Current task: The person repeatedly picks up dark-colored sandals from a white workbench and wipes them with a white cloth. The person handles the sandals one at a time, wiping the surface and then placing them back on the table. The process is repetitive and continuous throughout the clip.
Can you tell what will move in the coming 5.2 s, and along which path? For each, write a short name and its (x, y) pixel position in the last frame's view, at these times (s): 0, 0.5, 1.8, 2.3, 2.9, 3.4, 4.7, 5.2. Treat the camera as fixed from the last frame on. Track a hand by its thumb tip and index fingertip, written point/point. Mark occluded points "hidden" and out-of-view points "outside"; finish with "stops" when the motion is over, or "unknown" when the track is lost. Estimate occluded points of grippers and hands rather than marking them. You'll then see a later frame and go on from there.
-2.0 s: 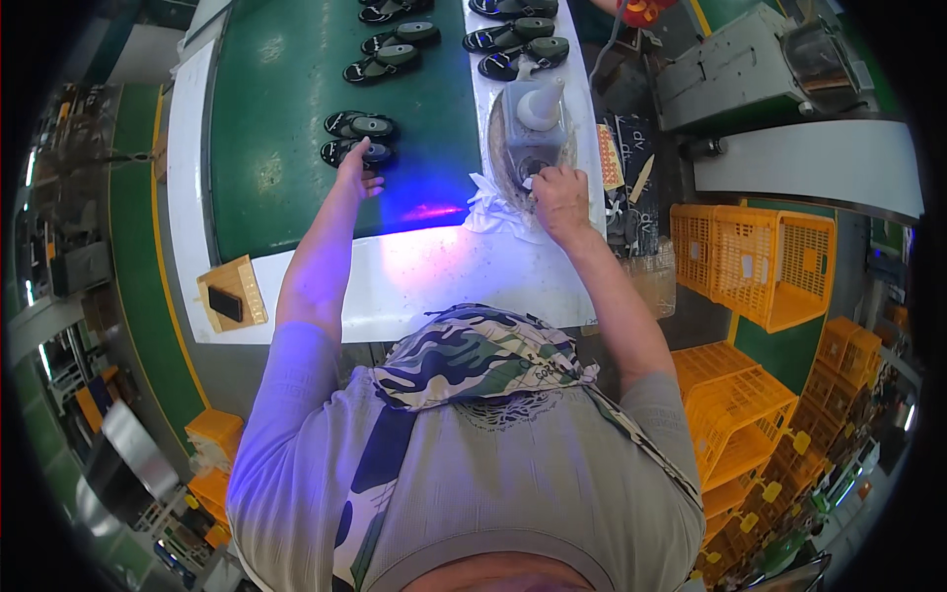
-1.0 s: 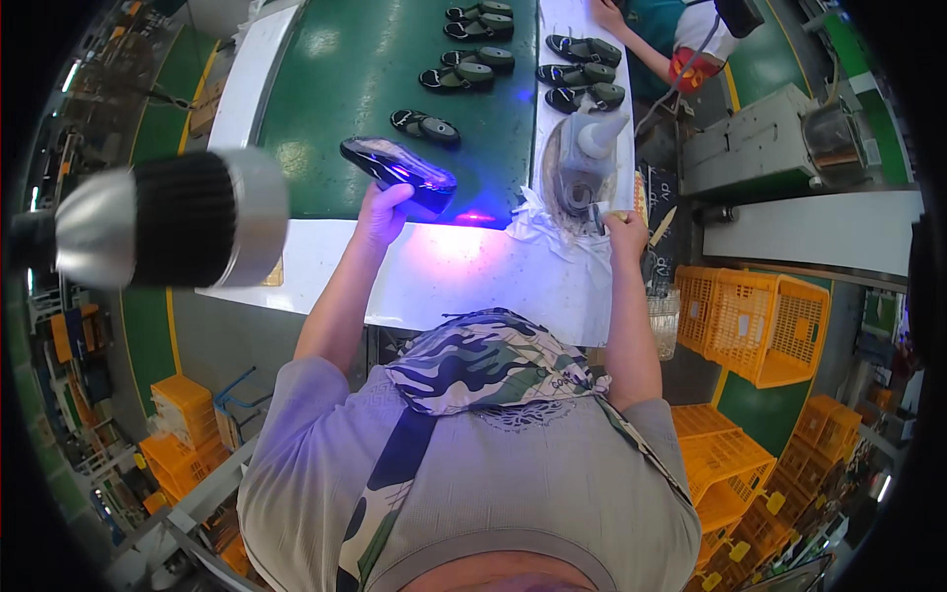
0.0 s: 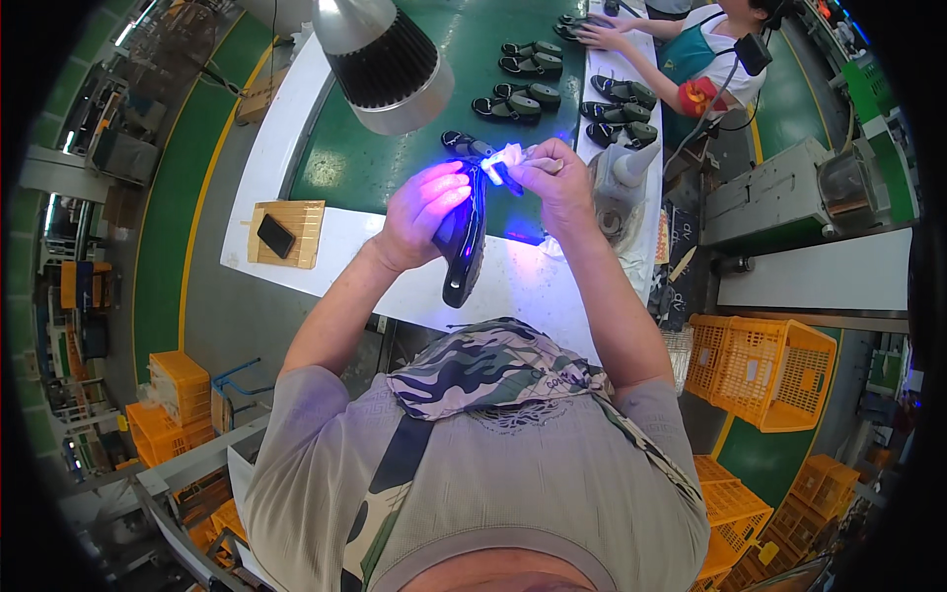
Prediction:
black and olive sandal: (462, 237) (475, 217) (472, 229) (459, 223) (461, 254) (489, 268) (230, 435) hidden
small brush with white cloth: (512, 163) (518, 181) (518, 172) (493, 211) (499, 233) (531, 248) (413, 293) (376, 321)
left hand: (470, 217)/(467, 190) (470, 201)/(470, 166) (479, 229)/(490, 210) (458, 200)/(477, 202) (453, 222)/(481, 234) (473, 248)/(509, 255) (226, 450)/(217, 419) unknown
right hand: (514, 170)/(531, 162) (522, 187)/(537, 178) (522, 178)/(538, 177) (496, 217)/(509, 210) (506, 239)/(520, 230) (539, 254)/(555, 243) (421, 295)/(429, 281) (382, 324)/(382, 312)

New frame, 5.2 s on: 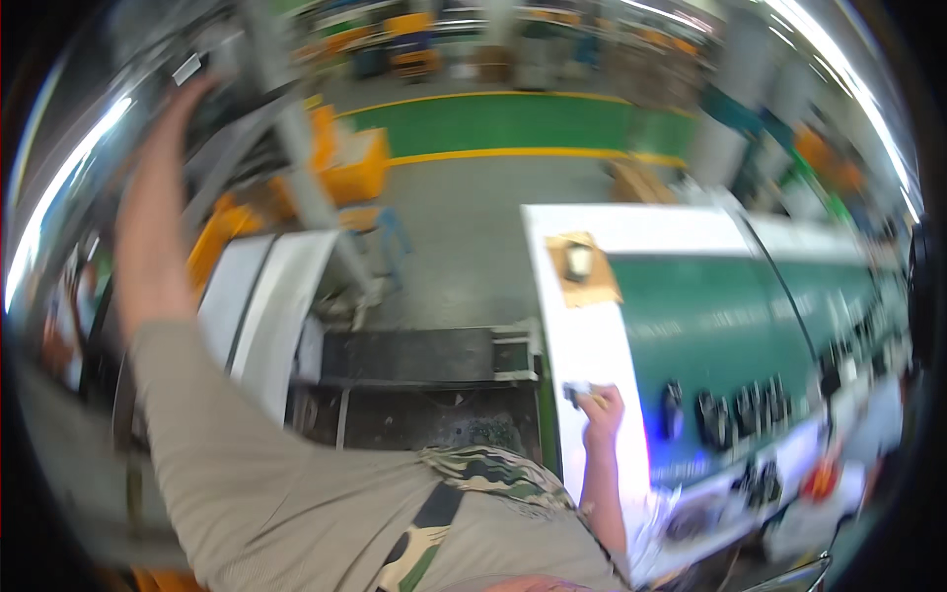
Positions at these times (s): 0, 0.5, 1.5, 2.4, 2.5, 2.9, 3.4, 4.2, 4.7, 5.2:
black and olive sandal: (672, 410) (672, 410) (672, 410) (658, 407) (667, 406) (705, 419) (702, 421) (696, 443) (699, 449) (692, 451)
small brush with white cloth: (580, 392) (597, 407) (659, 529) (650, 536) (644, 541) (669, 532) (732, 472) (728, 453) (742, 455) (735, 450)
left hand: (197, 56)/(190, 57) (411, 27)/(411, 20) unknown
right hand: (580, 398)/(590, 395) (594, 412)/(604, 415) (660, 530)/(665, 537) (654, 537)/(652, 545) (648, 540)/(646, 548) (671, 532)/(670, 540) (732, 475)/(735, 481) (728, 457)/(734, 459) (738, 461)/(744, 466) (732, 455)/(737, 464)

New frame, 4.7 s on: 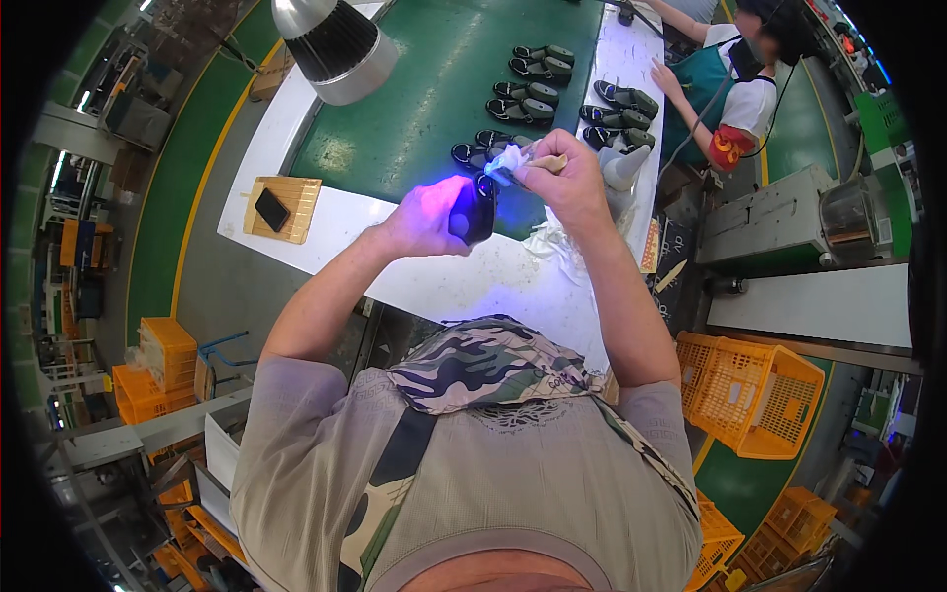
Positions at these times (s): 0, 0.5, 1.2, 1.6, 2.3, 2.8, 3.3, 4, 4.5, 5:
black and olive sandal: (473, 209) (461, 225) (461, 250) (481, 289) (475, 312) (387, 333) (306, 363) (238, 451) (299, 568) hidden
small brush with white cloth: (515, 163) (505, 166) (497, 228) (513, 261) (508, 288) (411, 297) (312, 331) (289, 340) (322, 328) (437, 266)
left hand: (468, 249)/(475, 195) (467, 237)/(485, 201) (455, 214)/(479, 226) (466, 255)/(491, 266) (452, 287)/(504, 293) (383, 304)/(434, 298) (311, 343)/(350, 322) (235, 452)/(234, 430) (286, 561)/(291, 560) (255, 386)/(251, 388)
right hand: (519, 172)/(534, 166) (510, 173)/(529, 171) (503, 236)/(518, 227) (522, 267)/(537, 255) (520, 288)/(538, 279) (425, 297)/(436, 286) (322, 330)/(321, 317) (293, 338)/(289, 326) (327, 327)/(327, 316) (437, 268)/(447, 262)

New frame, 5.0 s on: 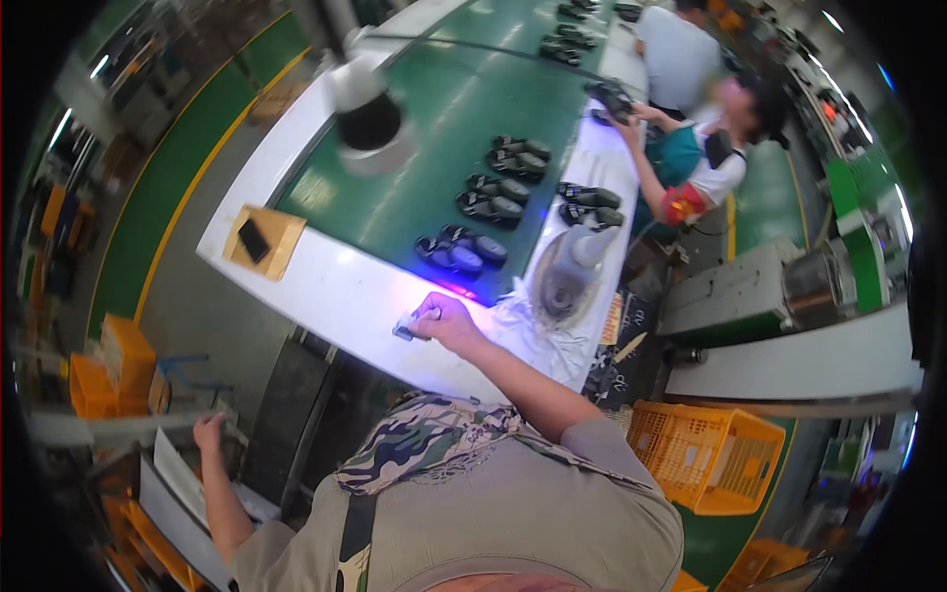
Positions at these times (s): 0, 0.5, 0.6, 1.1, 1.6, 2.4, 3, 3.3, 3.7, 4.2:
black and olive sandal: (448, 256) (451, 260) (454, 264) (455, 246) (407, 227) (408, 298) (448, 276) (470, 265) (466, 283) (452, 294)
small brush with white cloth: (411, 324) (523, 322) (532, 337) (526, 369) (520, 281) (463, 239) (488, 252) (510, 242) (525, 236) (502, 245)
left hand: (218, 413)/(214, 415) (460, 253)/(472, 261) (470, 253)/(474, 264) (464, 250)/(472, 253) (411, 257)/(415, 218) (416, 282)/(412, 258) (449, 267)/(452, 240) (460, 261)/(469, 244) (448, 314)/(460, 283) (449, 307)/(473, 284)
right hand: (411, 326)/(421, 321) (525, 323)/(538, 323) (535, 336)/(547, 337) (531, 365)/(543, 371) (528, 281)/(539, 283) (466, 243)/(480, 238) (494, 257)/(507, 251) (514, 249)/(528, 245) (526, 246)/(542, 245) (507, 253)/(521, 252)

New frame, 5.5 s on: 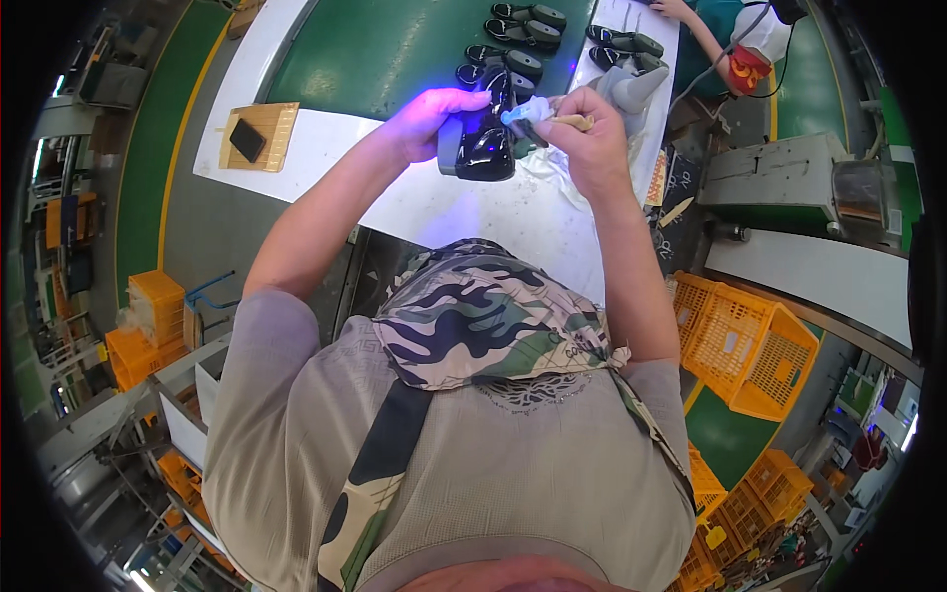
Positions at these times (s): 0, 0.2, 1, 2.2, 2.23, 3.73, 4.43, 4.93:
black and olive sandal: (482, 133) (486, 134) (501, 142) (517, 158) (516, 159) (241, 314) (235, 529) hidden
small brush with white cloth: (533, 115) (537, 113) (550, 124) (579, 131) (578, 132) (346, 200) (333, 224) (470, 169)
left hand: (483, 92)/(503, 104) (492, 92)/(517, 105) (499, 105)/(523, 128) (507, 140)/(547, 151) (506, 138)/(547, 149) (230, 322)/(232, 296) (199, 514)/(200, 517) (329, 172)/(338, 179)
right hand: (541, 126)/(558, 118) (544, 127)/(564, 121) (556, 135)/(578, 129) (588, 139)/(613, 134) (588, 139)/(613, 135) (346, 191)/(353, 181) (333, 222)/(337, 210) (476, 160)/(488, 158)

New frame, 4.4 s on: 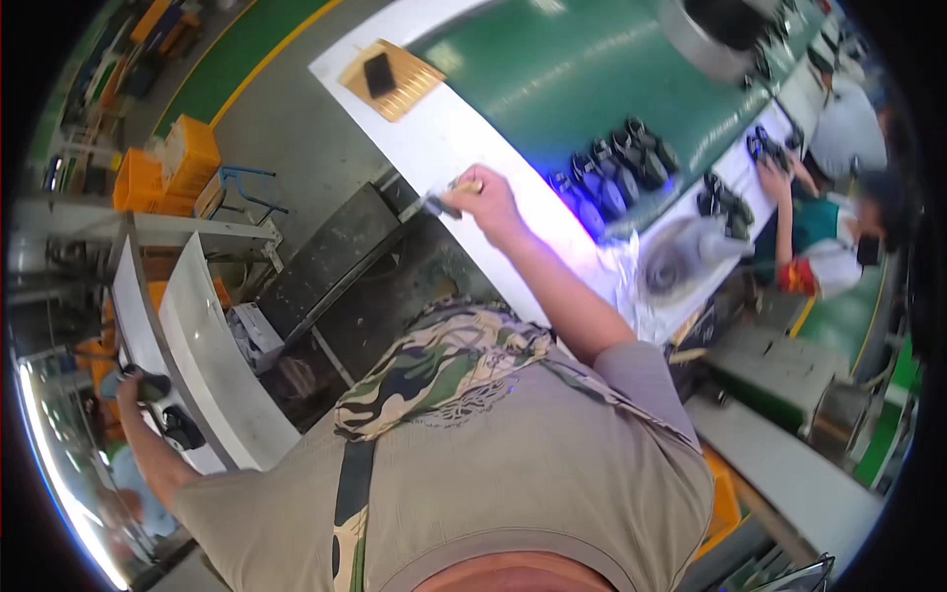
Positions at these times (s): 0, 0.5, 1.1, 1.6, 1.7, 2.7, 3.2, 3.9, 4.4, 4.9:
black and olive sandal: (576, 204) (576, 204) (593, 200) (605, 192) (616, 187) (559, 217) (566, 207) (617, 194) (611, 208) (597, 198)
small brush with white cloth: (445, 201) (578, 239) (639, 314) (651, 288) (655, 285) (673, 286) (671, 281) (673, 297) (677, 195) (643, 190)
black and olive sandal: (598, 185) (598, 185) (598, 185) (623, 174) (631, 169) (659, 147) stops
black and olive sandal: (616, 170) (616, 170) (616, 170) (640, 160) (647, 156) (667, 144) (677, 139) stops
black and olive sandal: (638, 158) (638, 158) (638, 158) (664, 153) (672, 149) hidden hidden (704, 139) stops
black and olive sandal: (653, 147) (653, 147) (653, 147) (683, 150) (690, 146) hidden hidden (721, 141) stops
left hand: (116, 348)/(114, 351) (456, 154)/(458, 165) (605, 191)/(593, 207) (617, 187)/(611, 191) (626, 182)/(620, 186) (547, 204)/(554, 209) (556, 205)/(563, 204) (611, 224)/(625, 188) (610, 202)/(624, 176) (595, 193)/(610, 166)
right hand: (447, 200)/(458, 193) (586, 236)/(595, 240) (648, 315)/(652, 324) (655, 290)/(659, 297) (658, 286)/(663, 292) (672, 292)/(676, 295) (670, 290)/(672, 289) (674, 297)/(677, 304) (678, 200)/(692, 206) (650, 194)/(659, 192)

